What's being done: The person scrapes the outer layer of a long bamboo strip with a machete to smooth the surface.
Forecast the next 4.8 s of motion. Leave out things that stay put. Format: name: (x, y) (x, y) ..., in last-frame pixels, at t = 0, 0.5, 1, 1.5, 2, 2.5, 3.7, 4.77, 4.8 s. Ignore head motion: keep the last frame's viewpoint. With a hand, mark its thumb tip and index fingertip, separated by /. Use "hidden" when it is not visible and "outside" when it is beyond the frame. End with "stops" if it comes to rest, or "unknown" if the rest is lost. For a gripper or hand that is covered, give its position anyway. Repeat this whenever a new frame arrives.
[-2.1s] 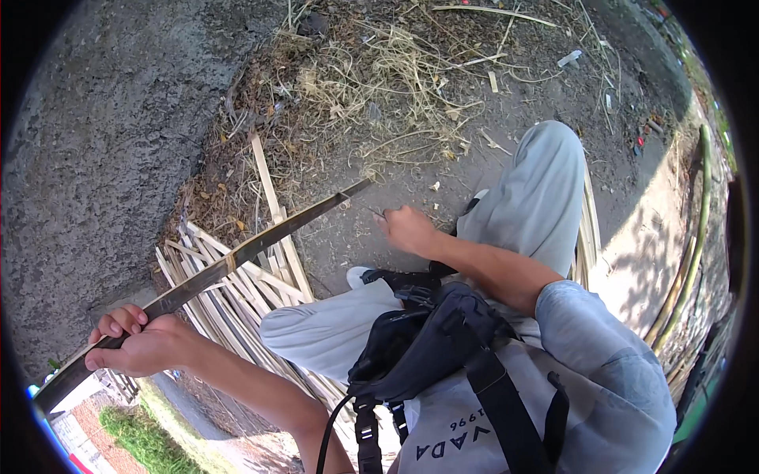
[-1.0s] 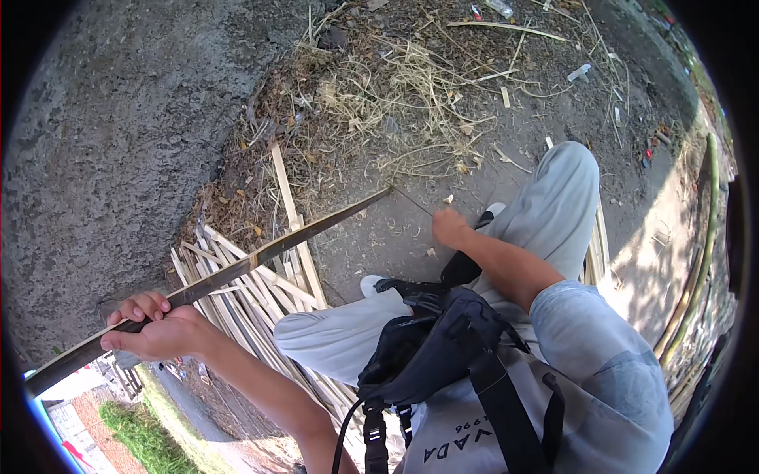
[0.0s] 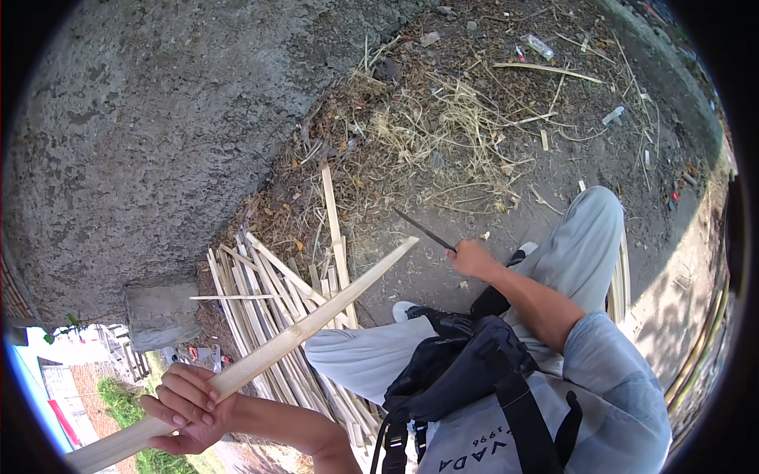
long bamboo strip: (275, 348) (282, 340) (262, 351) (296, 359) (313, 335) (268, 295) (256, 282) (256, 292) (256, 291)
machete with wooden handle: (429, 233) (423, 257) (443, 259) (468, 198) (476, 179) (492, 181) (483, 185) (472, 195) (472, 195)
left hand: (150, 443)/(179, 418) outside/(174, 469) outside outside (164, 423)/(195, 431) (112, 310)/(141, 314) (139, 275)/(181, 298) (146, 292)/(180, 309) (146, 292)/(180, 309)
right hand: (448, 250)/(459, 255) (442, 260)/(452, 259) (465, 252)/(474, 244) (486, 214)/(499, 217) (477, 204)/(484, 212) (488, 195)/(489, 200) (478, 203)/(480, 208) (471, 217)/(474, 220) (471, 217)/(474, 221)

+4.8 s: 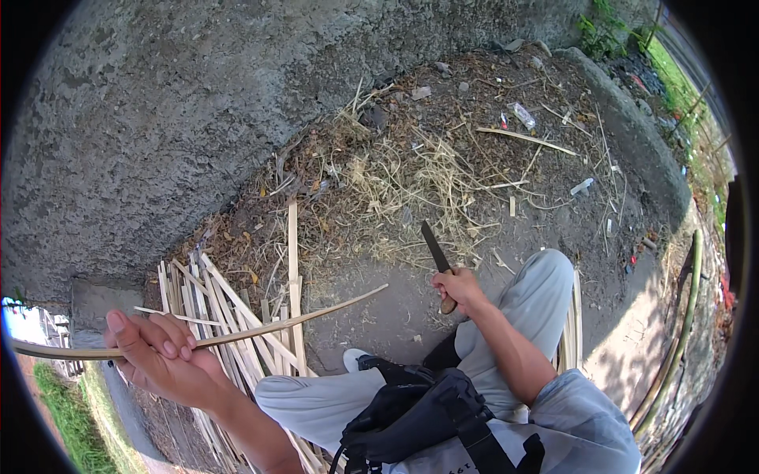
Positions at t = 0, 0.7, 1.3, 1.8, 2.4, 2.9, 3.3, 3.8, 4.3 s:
long bamboo strip: (231, 337) (232, 337) (229, 335) (229, 335) (229, 339) (215, 327) (185, 325) (202, 306) (225, 313)
machete with wooden handle: (439, 255) (438, 255) (438, 255) (440, 255) (442, 251) (448, 247) (461, 240) (379, 242) (313, 263)
left hand: (108, 316)/(145, 343) (105, 318)/(147, 350) (105, 314)/(146, 346) (106, 313)/(148, 345) (106, 319)/(146, 349) (95, 347)/(128, 285) (100, 316)/(133, 272) (71, 242)/(128, 236) (66, 246)/(144, 248)
right hand: (435, 276)/(438, 280) (434, 277)/(436, 280) (434, 277)/(437, 280) (436, 278)/(439, 280) (436, 275)/(441, 278) (442, 266)/(446, 271) (453, 256)/(451, 260) (410, 271)/(403, 286) (350, 297)/(355, 321)

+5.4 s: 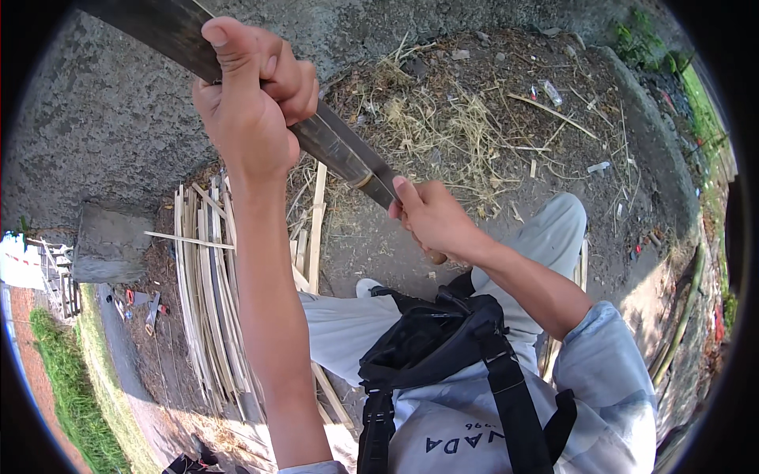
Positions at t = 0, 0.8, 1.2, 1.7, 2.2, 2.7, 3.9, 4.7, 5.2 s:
long bamboo strip: (318, 136) (316, 144) (300, 148) (293, 134) (320, 142) (301, 147) (309, 144) (300, 153) (310, 157)
machete with wooden handle: (370, 158) (370, 156) (360, 166) (340, 137) (357, 138) (353, 158) (360, 155) (375, 180) (362, 171)
left hand: (219, 25)/(266, 72) outside/(253, 44) (175, 29)/(222, 65) (190, 23)/(212, 51) outside/(238, 35) (189, 28)/(219, 62) (174, 23)/(213, 57) (154, 64)/(199, 90) (176, 53)/(191, 89)
right hand: (399, 174)/(404, 217) (394, 183)/(399, 218) (380, 187)/(396, 217) (367, 176)/(381, 209) (385, 181)/(397, 212) (384, 189)/(397, 216) (384, 193)/(394, 223) (390, 202)/(408, 225) (388, 210)/(395, 227)

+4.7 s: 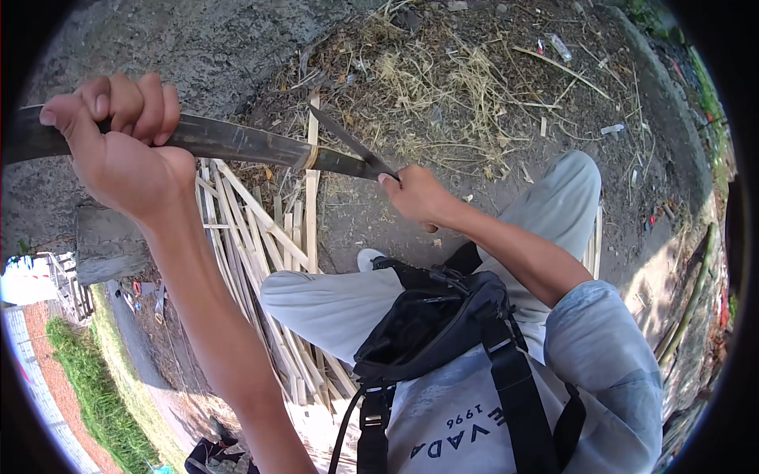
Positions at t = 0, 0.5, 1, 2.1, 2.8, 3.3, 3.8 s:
long bamboo strip: (237, 142) (255, 143) (242, 166) (251, 168) (224, 142) (243, 157) (256, 166)
machete with wooden handle: (359, 148) (343, 139) (396, 179) (349, 147) (283, 125) (336, 126) (364, 158)
left hand: (41, 104)/(99, 102) (60, 78)/(81, 112) (29, 163)/(88, 159) (29, 150)/(57, 181) unknown
right hand: (379, 173)/(402, 197) (377, 181)/(387, 199) (406, 200)/(413, 213) (386, 182)/(392, 213) (347, 154)/(365, 196) (376, 161)/(389, 195) (393, 186)/(399, 206)

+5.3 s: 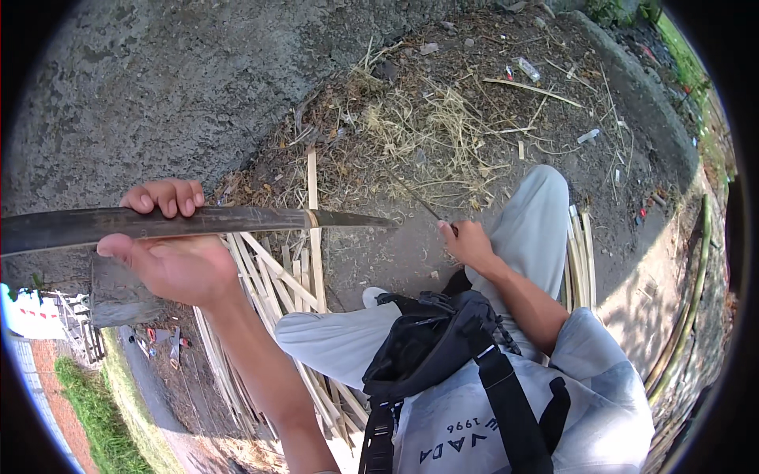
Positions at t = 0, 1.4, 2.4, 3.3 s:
machete with wooden handle: (425, 205) (322, 198) (310, 198) (320, 207)
left hand: (94, 257)/(148, 207) (100, 182)/(146, 171) (103, 199)/(144, 184) (103, 202)/(139, 187)
right hand: (440, 223)/(452, 234) (352, 212)/(373, 240) (349, 217)/(369, 240) (361, 226)/(377, 240)

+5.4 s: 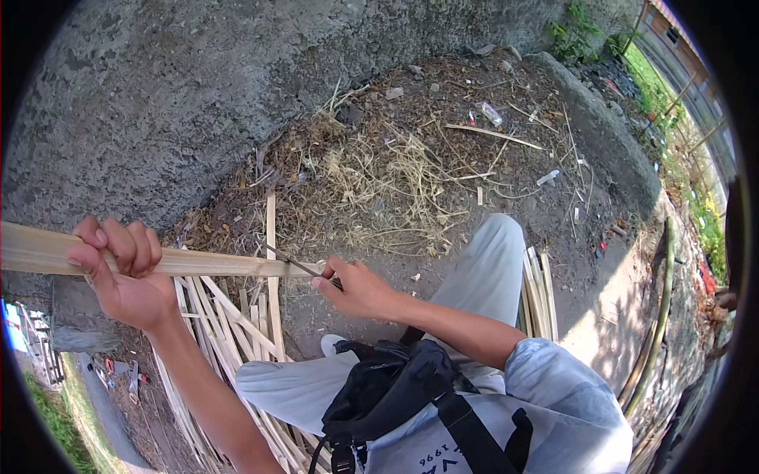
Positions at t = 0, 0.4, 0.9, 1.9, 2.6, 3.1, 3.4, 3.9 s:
long bamboo strip: (196, 263) (197, 260) (198, 255) (194, 245) (194, 240) (195, 236) (195, 234) (201, 238)
machete with wooden handle: (306, 269) (307, 267) (305, 264) (292, 265) (297, 263) (307, 260) (296, 253) (300, 247)
left hand: (69, 250)/(102, 241) (70, 243)/(103, 233) (70, 239)/(103, 229) (70, 230)/(99, 221) unknown
right hand: (318, 279)/(329, 275) (322, 283)/(335, 276) (319, 280)/(331, 271) (293, 275)/(306, 264) (299, 273)/(311, 263) (319, 272)/(330, 266) (317, 262)/(328, 267) (341, 269)/(346, 277)

